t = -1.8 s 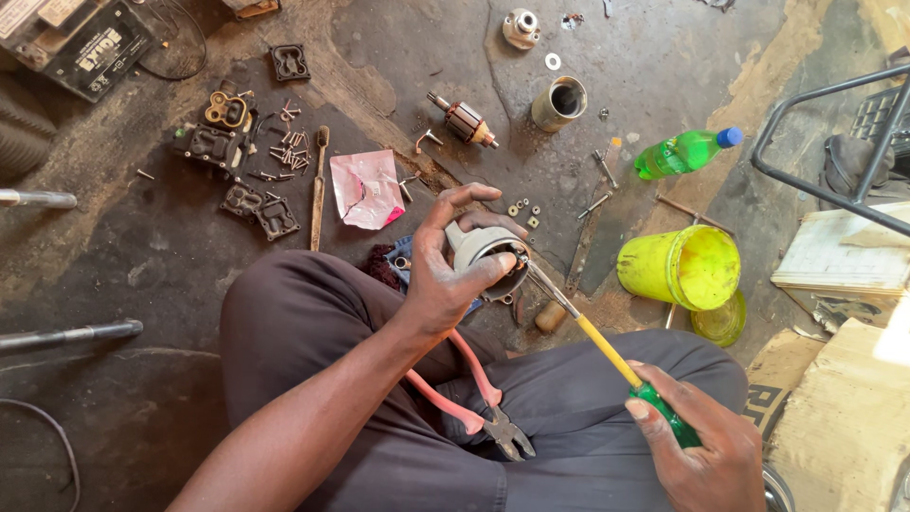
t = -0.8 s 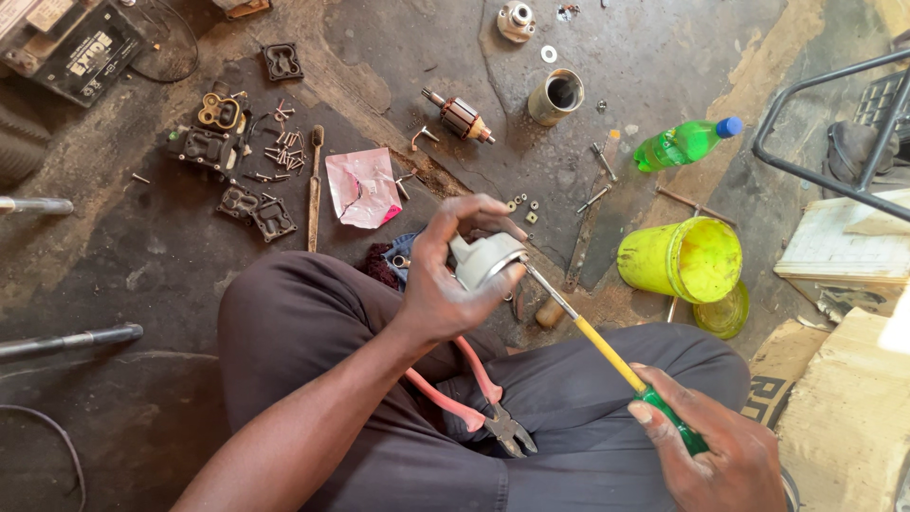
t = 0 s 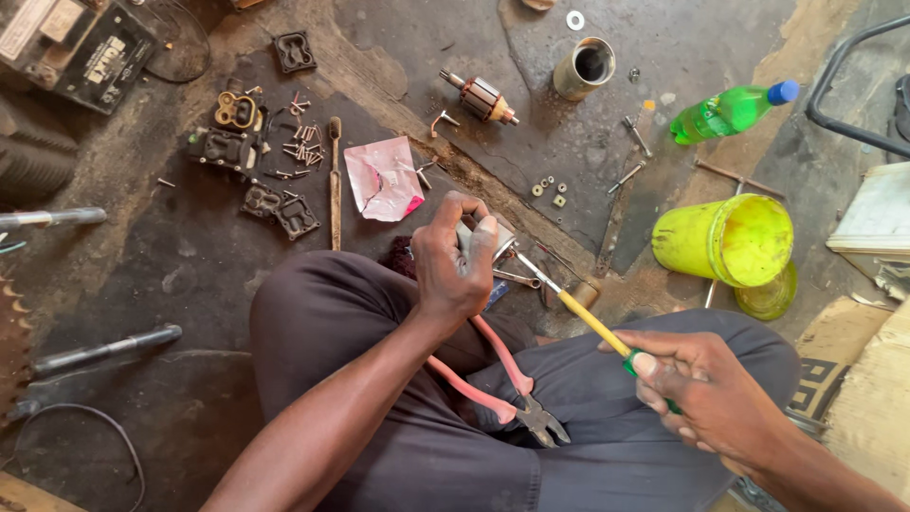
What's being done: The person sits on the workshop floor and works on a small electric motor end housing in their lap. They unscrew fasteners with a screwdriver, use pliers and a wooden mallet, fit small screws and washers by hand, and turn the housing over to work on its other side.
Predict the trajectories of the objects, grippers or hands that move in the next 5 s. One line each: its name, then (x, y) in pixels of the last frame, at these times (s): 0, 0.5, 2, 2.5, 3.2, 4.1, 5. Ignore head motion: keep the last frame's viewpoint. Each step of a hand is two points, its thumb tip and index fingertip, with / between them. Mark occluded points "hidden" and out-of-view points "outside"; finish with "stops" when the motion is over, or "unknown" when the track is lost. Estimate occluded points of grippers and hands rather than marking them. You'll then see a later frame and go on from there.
grey motor end housing: (491, 239) (480, 243) (380, 464) (374, 465) (392, 424) (511, 317) (509, 312)
yellow and green screwdriver: (596, 324) (581, 313) outside outside (575, 452) (641, 418) (646, 416)
left hand: (488, 219)/(478, 220) (473, 219)/(469, 222) (357, 435)/(367, 445) (348, 433)/(357, 445) (365, 370)/(373, 378) (534, 326)/(517, 246) (530, 321)/(506, 243)
right hand: (631, 362)/(609, 336) (634, 379)/(613, 322) outside outside (642, 491)/(610, 444) (683, 477)/(679, 430) (694, 476)/(684, 426)

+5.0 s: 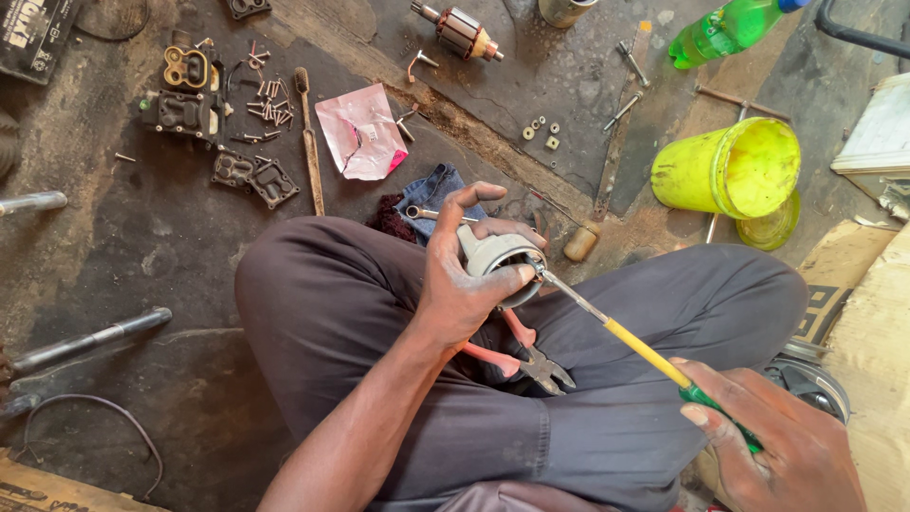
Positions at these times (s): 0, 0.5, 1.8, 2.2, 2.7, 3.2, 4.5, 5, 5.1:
grey motor end housing: (506, 265) (504, 260) (490, 257) (480, 252) (524, 297) (564, 356) (534, 375) (551, 377) (559, 378)
yellow and green screwdriver: (650, 356) (644, 346) (614, 329) (601, 329) (644, 385) (666, 494) outside outside outside
left hand: (529, 271)/(499, 193) (530, 268)/(500, 196) (509, 259)/(488, 217) (498, 253)/(473, 225) (544, 311)/(517, 282) (579, 361)/(563, 334) (542, 383)/(524, 349) (563, 387)/(547, 348) (571, 386)/(552, 347)
right hand: (698, 408)/(688, 362) (710, 413)/(685, 354) (680, 407)/(650, 344) (649, 375)/(631, 334) (677, 433)/(677, 389) outside outside outside outside

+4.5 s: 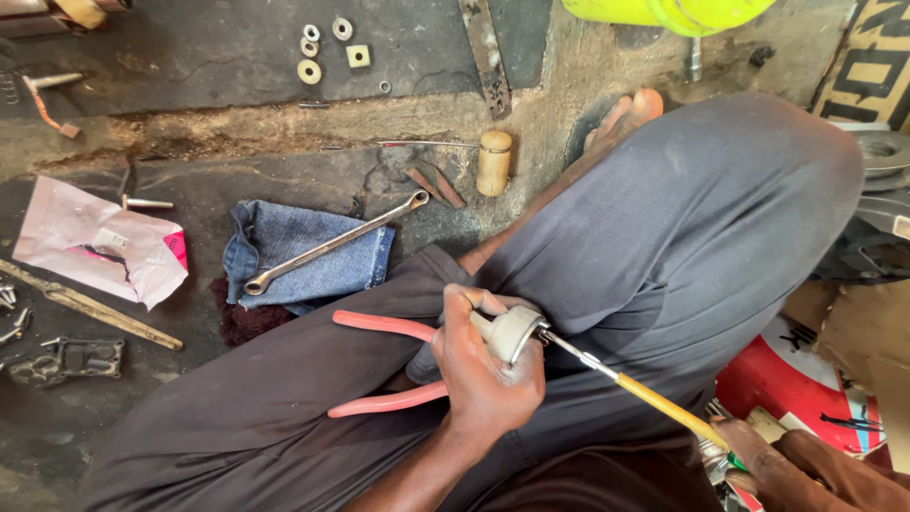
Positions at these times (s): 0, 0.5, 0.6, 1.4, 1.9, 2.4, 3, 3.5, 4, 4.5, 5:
grey motor end housing: (515, 333) (529, 344) (536, 346) (554, 310) (553, 311) (552, 309) (547, 292) (426, 242) (358, 241) (403, 211) (411, 206)
yellow and green screwdriver: (668, 408) (681, 436) (687, 440) (707, 395) (708, 396) (707, 394) (695, 365) (657, 303) (513, 382) (291, 504) (291, 504)
left hand: (529, 331)/(492, 312) (548, 341)/(511, 314) (555, 342)/(516, 314) (525, 279)/(531, 274) (523, 283)/(527, 282) (523, 284)/(530, 282) (522, 260)/(521, 252) (350, 192)/(371, 187) (266, 204)/(263, 172) (357, 166)/(345, 139) (375, 161)/(363, 137)
right hand: (762, 465)/(733, 418) (745, 502)/(730, 454) (741, 507)/(727, 457) (779, 474)/(769, 418) (777, 465)/(776, 418) (776, 456)/(774, 407) (766, 434)/(762, 384) (730, 316)/(726, 259) (415, 176)/(391, 154) (509, 207)/(427, 238) (514, 198)/(448, 214)

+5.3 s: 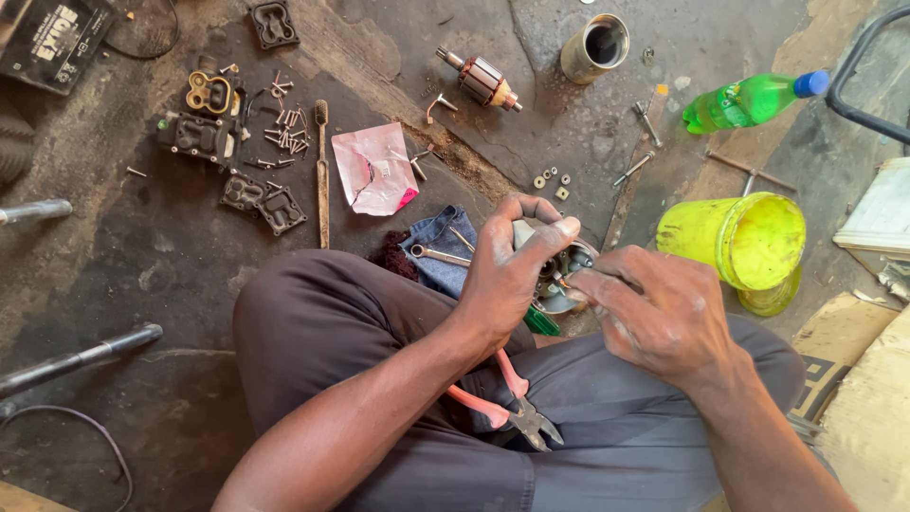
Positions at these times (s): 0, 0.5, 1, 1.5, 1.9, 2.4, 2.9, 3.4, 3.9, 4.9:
grey motor end housing: (559, 272) (563, 271) (566, 270) (570, 271) (575, 269) (575, 264) (582, 260) (582, 268) (577, 276) (550, 259)
left hand: (568, 228)/(559, 220) (575, 228)/(562, 219) (579, 232)/(562, 224) (586, 235)/(571, 226) (593, 233)/(573, 224) (597, 235)/(573, 222) (609, 238)/(576, 223) (603, 232)/(576, 222) (595, 233)/(575, 226) (547, 212)/(539, 207)
right hand: (604, 301)/(576, 280) (608, 300)/(571, 278) (600, 297)/(574, 279) (610, 309)/(577, 286) (607, 309)/(589, 286) (610, 310)/(587, 291) (629, 324)/(601, 303) (624, 316)/(600, 293) (634, 330)/(591, 297) (626, 308)/(622, 266)

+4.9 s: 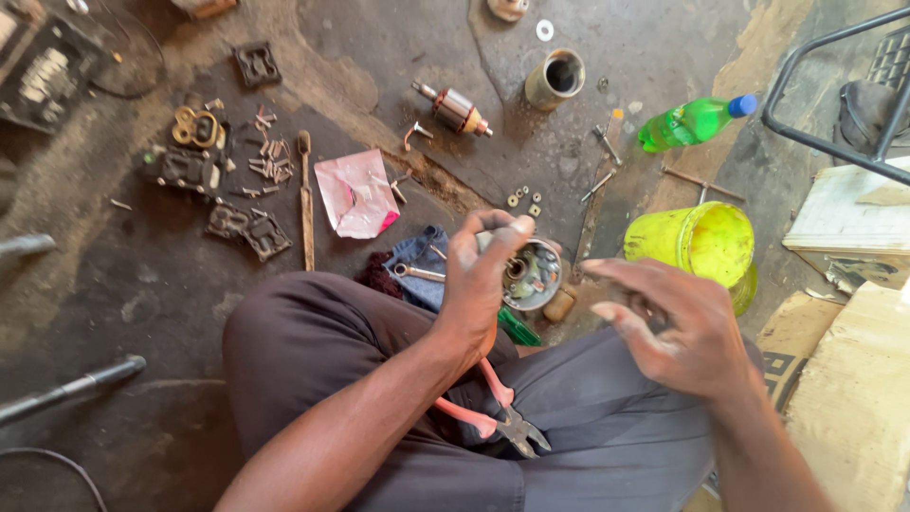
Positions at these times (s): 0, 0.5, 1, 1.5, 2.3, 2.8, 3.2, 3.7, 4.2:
grey motor end housing: (528, 272) (527, 284) (527, 293) (531, 287) (441, 231) (353, 245) (305, 253) (336, 246) (349, 235)
pink-handled pliers: (492, 408) (492, 408) (492, 408) (492, 408) (454, 376) (516, 318) (443, 192) (469, 237) (469, 237)
left hand: (521, 227)/(514, 224) (529, 245)/(514, 236) (537, 253)/(525, 245) (528, 243)/(519, 241) (399, 194)/(422, 192) (289, 217)/(316, 202) (219, 252)/(271, 210) (293, 239)/(321, 203) (308, 226)/(332, 197)
right hand: (600, 314)/(594, 274) (581, 325)/(575, 304) (552, 328)/(555, 308) (568, 291)/(617, 266) (459, 417)/(438, 348) (490, 328)/(491, 267) (428, 224)/(449, 163) (431, 168)/(431, 148) (422, 133)/(431, 126)

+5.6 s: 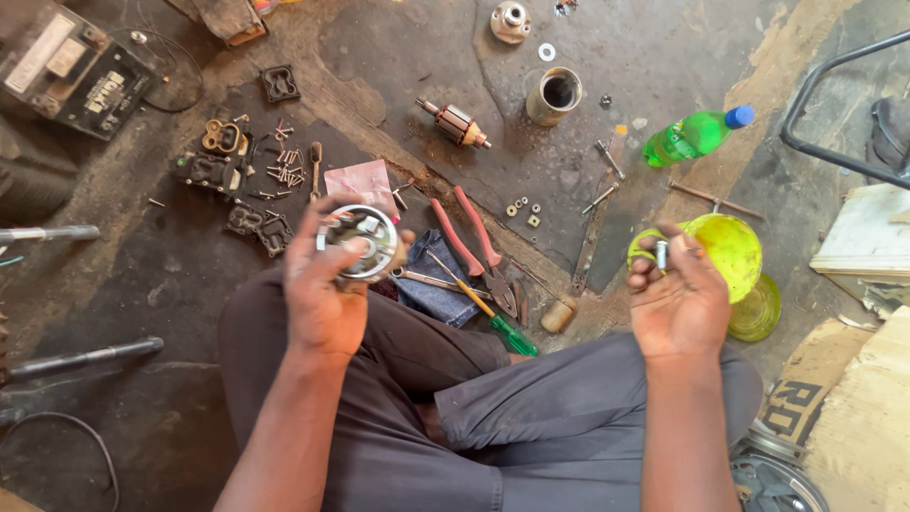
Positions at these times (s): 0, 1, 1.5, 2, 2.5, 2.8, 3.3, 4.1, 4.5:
grey motor end housing: (358, 243) (320, 229) (374, 247) (442, 259) (442, 263) (456, 270) stops
carbon brush with copper lead and terminal bolt: (661, 255) (558, 239) (539, 229) (494, 256) (483, 255) (507, 221) (477, 255) stops
square insulating washer: (533, 220) (533, 220) (533, 221) (476, 234) (458, 235) (466, 248) (469, 258) (463, 256) (458, 255)
left hand: (360, 247)/(356, 200) (311, 220)/(304, 183) (373, 229)/(369, 213) (477, 252)/(479, 239) (469, 256)/(461, 228) (473, 271)/(471, 247) (467, 281)/(475, 252) (481, 273)/(478, 250) (478, 273)/(478, 248)
right hand: (684, 244)/(668, 231) (551, 242)/(557, 229) (534, 235)/(544, 218) (507, 238)/(500, 225) (497, 244)/(488, 225) (525, 224)/(522, 208) (527, 244)/(496, 235) (523, 254)/(490, 237) (508, 261)/(493, 241)

